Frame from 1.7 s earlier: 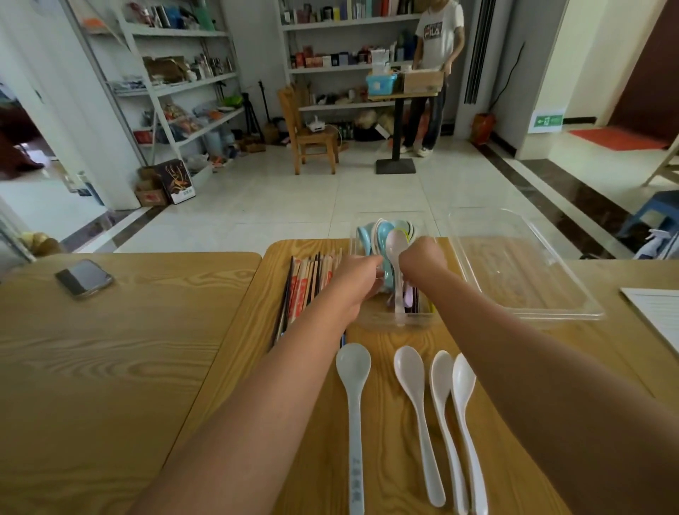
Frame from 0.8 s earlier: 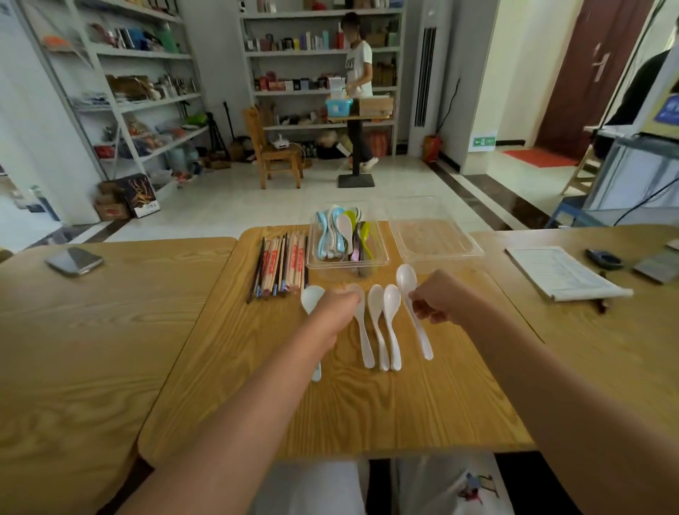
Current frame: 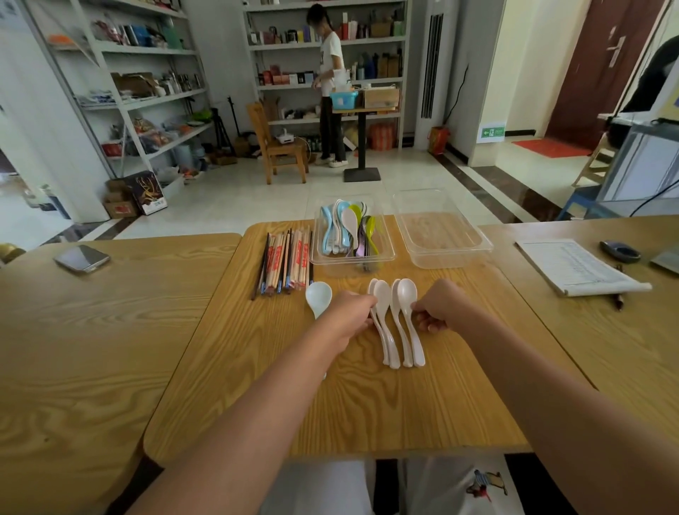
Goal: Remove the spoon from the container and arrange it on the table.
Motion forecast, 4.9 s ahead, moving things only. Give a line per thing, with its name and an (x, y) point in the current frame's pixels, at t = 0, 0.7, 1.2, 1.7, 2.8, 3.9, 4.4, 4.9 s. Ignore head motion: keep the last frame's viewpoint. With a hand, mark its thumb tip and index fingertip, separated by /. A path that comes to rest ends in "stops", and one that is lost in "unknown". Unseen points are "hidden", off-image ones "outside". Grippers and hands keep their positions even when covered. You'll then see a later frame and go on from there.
light blue plastic spoon: (344, 226) (344, 226) (344, 226) (340, 223) (416, 318) (423, 325) stops
white spoon with black handle: (353, 231) (353, 231) (353, 231) (353, 231) (353, 231) (355, 238) (349, 237) (360, 194)
left hand: (375, 301)/(377, 304) (345, 250)/(352, 253) (329, 228)/(331, 233) (328, 227)/(332, 227) (377, 311)/(380, 316) (335, 227)/(339, 231) (334, 224)/(339, 225) (338, 201)/(344, 206)
right hand: (417, 309)/(421, 318) (388, 242)/(395, 254) (343, 236)/(348, 235) (339, 234)/(347, 235) (425, 342)/(441, 356) (355, 225)/(362, 231) (359, 225)/(359, 229) (359, 181)/(361, 195)

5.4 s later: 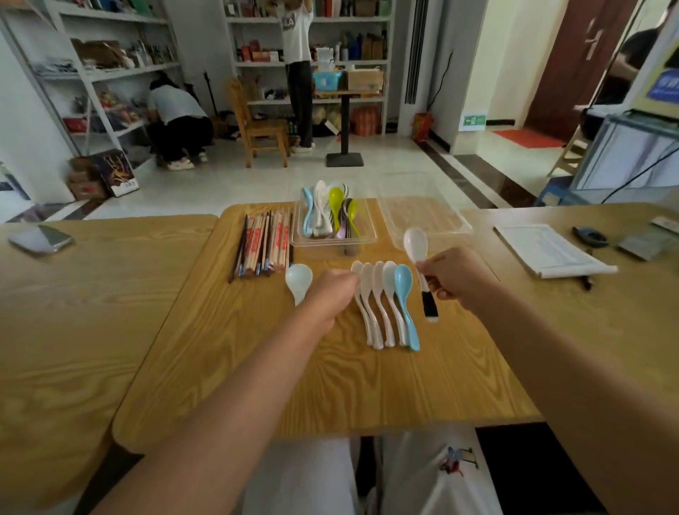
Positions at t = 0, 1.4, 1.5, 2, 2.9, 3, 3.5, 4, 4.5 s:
white spoon with black handle: (422, 275) (413, 307) stops
lime green plastic spoon: (351, 217) (352, 212) (350, 215) (350, 219) (427, 294) (425, 299) (425, 311) stops
left hand: (361, 275)/(362, 278) (321, 211)/(328, 214) (321, 210)/(327, 213) (325, 211)/(331, 213) (365, 290)/(365, 286) (366, 290)/(366, 288) (344, 261)/(346, 257) (324, 210)/(328, 209) (320, 215)/(328, 208)
right hand: (418, 268)/(423, 278) (350, 217)/(349, 218) (349, 212)/(347, 215) (344, 219)/(345, 217) (438, 304)/(434, 298) (434, 304)/(429, 298) (427, 295)/(421, 297) (354, 216)/(351, 217) (338, 229)/(350, 216)

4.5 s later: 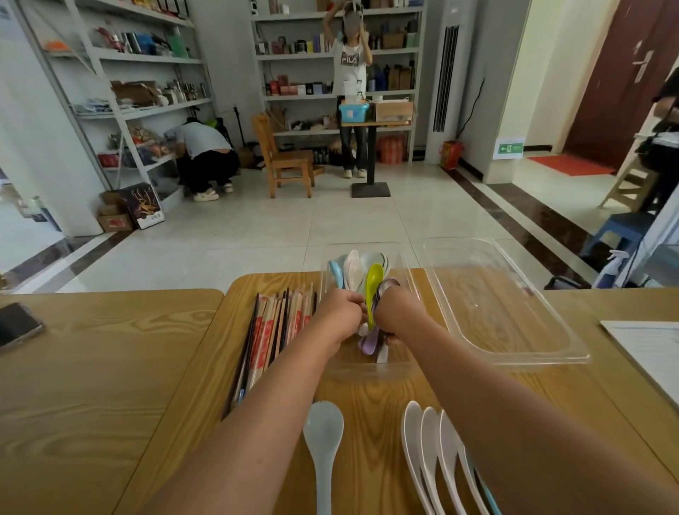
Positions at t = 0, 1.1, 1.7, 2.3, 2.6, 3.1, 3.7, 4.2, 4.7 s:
pale pink plastic spoon: (413, 467) (413, 467) (413, 467) (443, 471) (437, 472) stops
pale pink plastic spoon: (430, 470) (430, 470) (430, 470) (455, 472) (447, 473) stops
pale pink plastic spoon: (449, 474) (449, 474) (449, 474) (469, 484) (462, 480) stops
lime green plastic spoon: (371, 294) (373, 279) outside outside outside stops
white plastic spoon: (354, 277) (354, 277) (354, 277) (354, 277) (354, 277) (354, 277) (354, 288) (376, 307) outside
left hand: (353, 314)/(364, 299) (350, 306)/(358, 288) (440, 483)/(422, 443) (462, 497)/(455, 481) (446, 484)/(451, 482) (342, 335)/(352, 325) (351, 313)/(360, 307) (371, 342)/(389, 343) outside/(494, 483)
right hand: (378, 328)/(392, 306) (367, 286)/(384, 295) (564, 508)/outside (538, 507)/outside (520, 461)/(539, 475) (395, 331)/(397, 339) (361, 311)/(367, 308) (384, 343)/(393, 352) outside

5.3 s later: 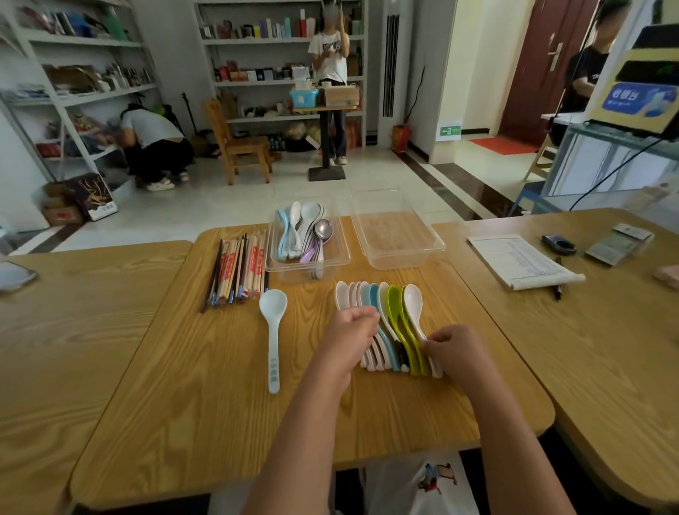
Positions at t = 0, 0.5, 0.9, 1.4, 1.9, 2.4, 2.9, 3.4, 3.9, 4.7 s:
white plastic spoon: (295, 226) (295, 226) (295, 226) (293, 227) (312, 236) (429, 307) (427, 326) (427, 320) stops
left hand: (377, 313)/(377, 307) (343, 283)/(344, 279) (285, 227)/(289, 223) (277, 226)/(282, 221) (317, 246)/(326, 245) (429, 337)/(387, 288) (446, 367)/(411, 293) (440, 334)/(408, 282) (297, 228)/(304, 229) (295, 230)/(301, 230)
right hand: (420, 340)/(421, 346) (396, 284)/(398, 290) (310, 230)/(313, 233) (301, 228)/(301, 226) (330, 253)/(329, 258) (431, 328)/(436, 342) (432, 332)/(432, 340) (422, 310)/(426, 318) (343, 236)/(342, 245) (318, 240)/(317, 239)

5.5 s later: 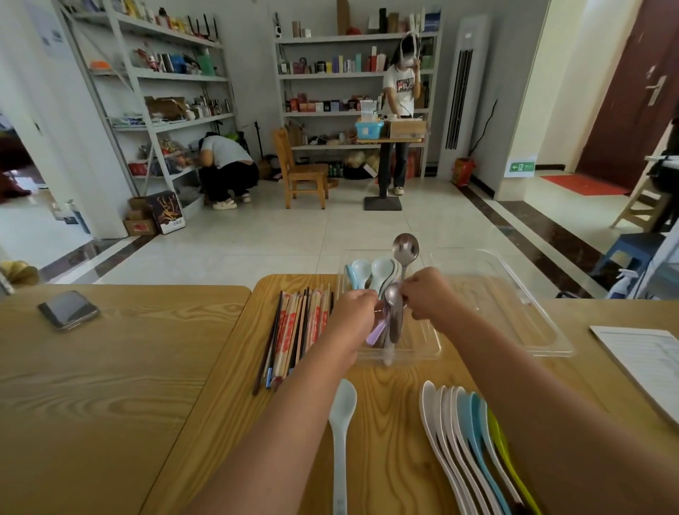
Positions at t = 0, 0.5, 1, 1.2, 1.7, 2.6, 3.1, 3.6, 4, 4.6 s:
stainless steel spoon: (401, 285) (569, 391) (588, 465) (587, 467) (588, 460) stops
stainless steel spoon: (390, 314) (390, 314) (390, 314) (390, 314) (390, 314) (390, 308) (395, 292) (443, 317) (465, 329) (493, 316)
left hand: (373, 291)/(381, 295) (524, 381)/(528, 383) (571, 436)/(556, 428) (556, 432)/(542, 424) (416, 335)/(425, 336) (372, 300)/(382, 295) (372, 285)/(385, 276) (429, 329)/(439, 322) (421, 319)/(428, 314) (459, 326)/(471, 322)
right hand: (409, 293)/(403, 296) (569, 395)/(565, 407) (600, 466)/(598, 468) (596, 456)/(603, 463) (462, 352)/(459, 361) (394, 315)/(390, 314) (405, 294)/(400, 306) (477, 327)/(471, 332) (469, 318)/(469, 322) (482, 317)/(483, 311)

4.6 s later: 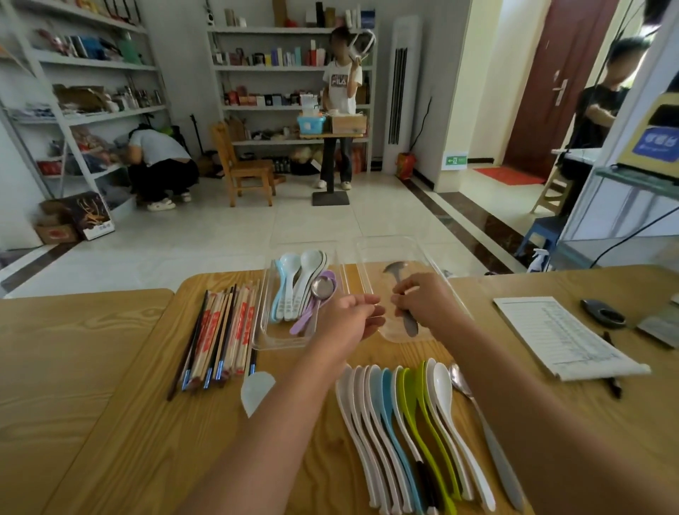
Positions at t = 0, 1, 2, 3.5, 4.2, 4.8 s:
stainless steel spoon: (403, 296) (488, 421) (485, 412) (485, 412) (485, 412) hidden
stainless steel spoon: (317, 303) (317, 303) (317, 303) (431, 374) (492, 421) hidden
left hand: (369, 308)/(380, 303) (482, 414)/(480, 405) (293, 302)/(305, 295) (379, 348)/(397, 351) (463, 383)/(463, 383) (417, 367)/(418, 364)
right hand: (394, 298)/(396, 293) (493, 419)/(484, 400) (335, 312)/(325, 321) (431, 368)/(431, 394) (494, 413)/(491, 417) (435, 368)/(434, 374)

